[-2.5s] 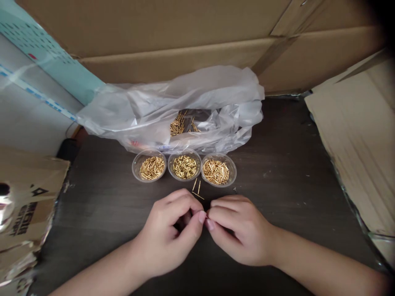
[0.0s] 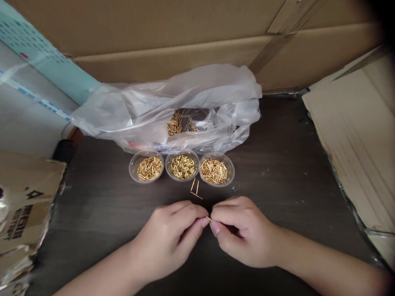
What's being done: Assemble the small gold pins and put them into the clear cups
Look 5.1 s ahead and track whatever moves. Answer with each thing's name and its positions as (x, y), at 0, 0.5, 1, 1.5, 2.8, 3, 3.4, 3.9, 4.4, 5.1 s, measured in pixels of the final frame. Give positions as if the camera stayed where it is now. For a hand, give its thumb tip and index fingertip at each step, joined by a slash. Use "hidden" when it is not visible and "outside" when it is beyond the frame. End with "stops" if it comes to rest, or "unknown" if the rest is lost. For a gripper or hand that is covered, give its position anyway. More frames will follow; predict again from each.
small gold pin: (209, 219) (207, 222) (207, 221) (207, 220) (205, 226) (205, 224) (205, 227) (206, 231) (207, 236) hidden
left hand: (203, 221)/(210, 224) (250, 290)/(204, 237) (247, 269)/(205, 235) (246, 265)/(205, 233) (244, 282)/(195, 237) (241, 271)/(197, 233) (209, 232)/(193, 235) (211, 235)/(192, 237) (214, 238)/(195, 235) (211, 236)/(194, 238)
right hand: (216, 225)/(232, 237) (218, 229)/(228, 237) (215, 226)/(227, 236) (216, 227)/(227, 236) (212, 229)/(219, 246) (206, 227)/(222, 245) (206, 231)/(232, 242) (209, 235)/(232, 248) (206, 230)/(227, 247) (208, 236)/(229, 256)

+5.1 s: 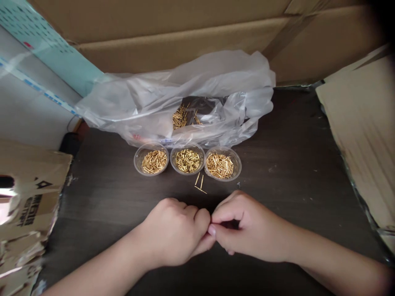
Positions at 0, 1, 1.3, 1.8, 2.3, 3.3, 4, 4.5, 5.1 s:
left hand: (215, 229)/(197, 231) (228, 253)/(201, 231) (222, 240)/(208, 219) (215, 233)/(210, 212) (210, 228)/(216, 224) (211, 226)/(209, 226) (208, 209)/(207, 216) (208, 215)/(209, 222) (214, 223)/(210, 224)
right hand: (211, 229)/(233, 249) (212, 232)/(220, 246) (208, 234)/(212, 240) (206, 227)/(205, 233) unknown

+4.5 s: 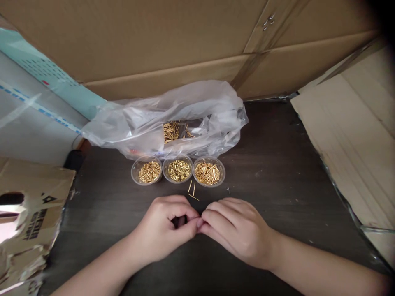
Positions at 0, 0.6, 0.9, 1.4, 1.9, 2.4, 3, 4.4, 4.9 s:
left hand: (199, 221)/(201, 228) (204, 228)/(201, 229) (205, 229)/(202, 231) (202, 227)/(200, 233) (202, 226)/(197, 233) (203, 228)/(198, 235) (203, 228)/(200, 235) (201, 212)/(185, 236) (201, 212)/(185, 235)
right hand: (201, 224)/(207, 226) (210, 225)/(209, 231) (212, 223)/(212, 232) (212, 228)/(208, 232) (213, 225)/(209, 234) (215, 229)/(206, 235) (213, 226)/(207, 236) (212, 227)/(201, 231) (206, 223)/(207, 239)

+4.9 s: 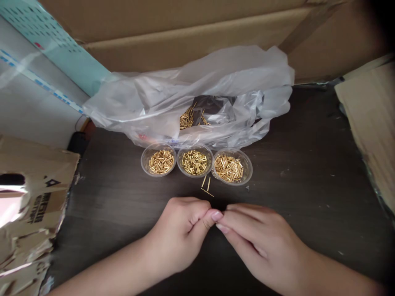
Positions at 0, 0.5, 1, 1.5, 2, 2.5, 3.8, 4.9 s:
small gold pin: hidden hidden (218, 216) (220, 214) (221, 219) (223, 219) (224, 222) (227, 226)
left hand: (220, 211)/(199, 234) (219, 214)/(200, 234) (218, 212)/(211, 231) (216, 211)/(211, 230) (216, 217)/(218, 229) (212, 226)/(212, 239) (223, 223)/(214, 245) (221, 231)/(218, 252)
right hand: (225, 222)/(225, 240) (221, 220)/(235, 244) (224, 217)/(226, 232) (226, 221)/(230, 234) (232, 229)/(240, 241) (233, 222)/(242, 236) (228, 215)/(240, 237) (227, 209)/(243, 236)

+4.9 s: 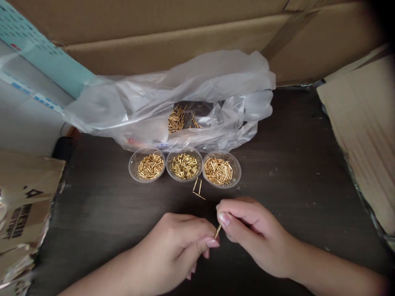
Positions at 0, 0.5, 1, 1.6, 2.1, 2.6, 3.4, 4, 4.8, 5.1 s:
small gold pin: (218, 231) (207, 233) (206, 243) (206, 239) (209, 232) (210, 235) (211, 241) (216, 239) (214, 238) (211, 240)
left hand: (212, 237)/(210, 259) (203, 220)/(196, 248) (202, 224)/(189, 245) (201, 222)/(189, 245) (204, 223)/(191, 244) (204, 232)/(190, 248) (208, 240)/(195, 256) (204, 245)/(199, 258) (201, 243)/(196, 257) (210, 249)/(199, 258)
right hand: (217, 214)/(233, 241) (212, 243)/(216, 253) (210, 247)/(215, 262) (209, 245)/(215, 260) (217, 238)/(235, 255) (218, 237)/(235, 259) (219, 242)/(230, 264) (227, 241)/(241, 258) (225, 241)/(239, 255) (221, 233)/(225, 253)

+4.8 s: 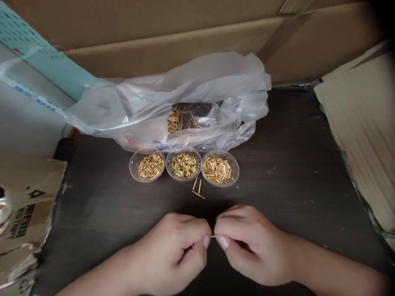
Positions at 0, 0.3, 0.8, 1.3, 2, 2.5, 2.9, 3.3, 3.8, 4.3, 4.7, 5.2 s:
short gold pin sleeve: hidden hidden hidden hidden hidden hidden (201, 225) (201, 219) (200, 213) (200, 207) (204, 217) (208, 223)
left hand: (201, 241)/(195, 254) (209, 246)/(198, 255) (209, 242)/(198, 249) (210, 247)/(198, 252) (210, 250)/(201, 255) (209, 235)/(198, 242) (205, 226)/(197, 239) (211, 227)/(200, 230) (211, 229)/(200, 229) (201, 209)/(196, 214) (209, 214)/(202, 225) (209, 221)/(207, 233)
right hand: (224, 238)/(238, 252) (220, 230)/(224, 249) (229, 152)/(218, 163) (181, 112)/(170, 107) (184, 160)/(181, 167) (182, 168)/(190, 177) (211, 232)/(214, 240) (220, 181)/(221, 187) (224, 162)/(218, 172) (226, 220)/(218, 229) (218, 219)/(212, 224) (219, 225)/(220, 235)

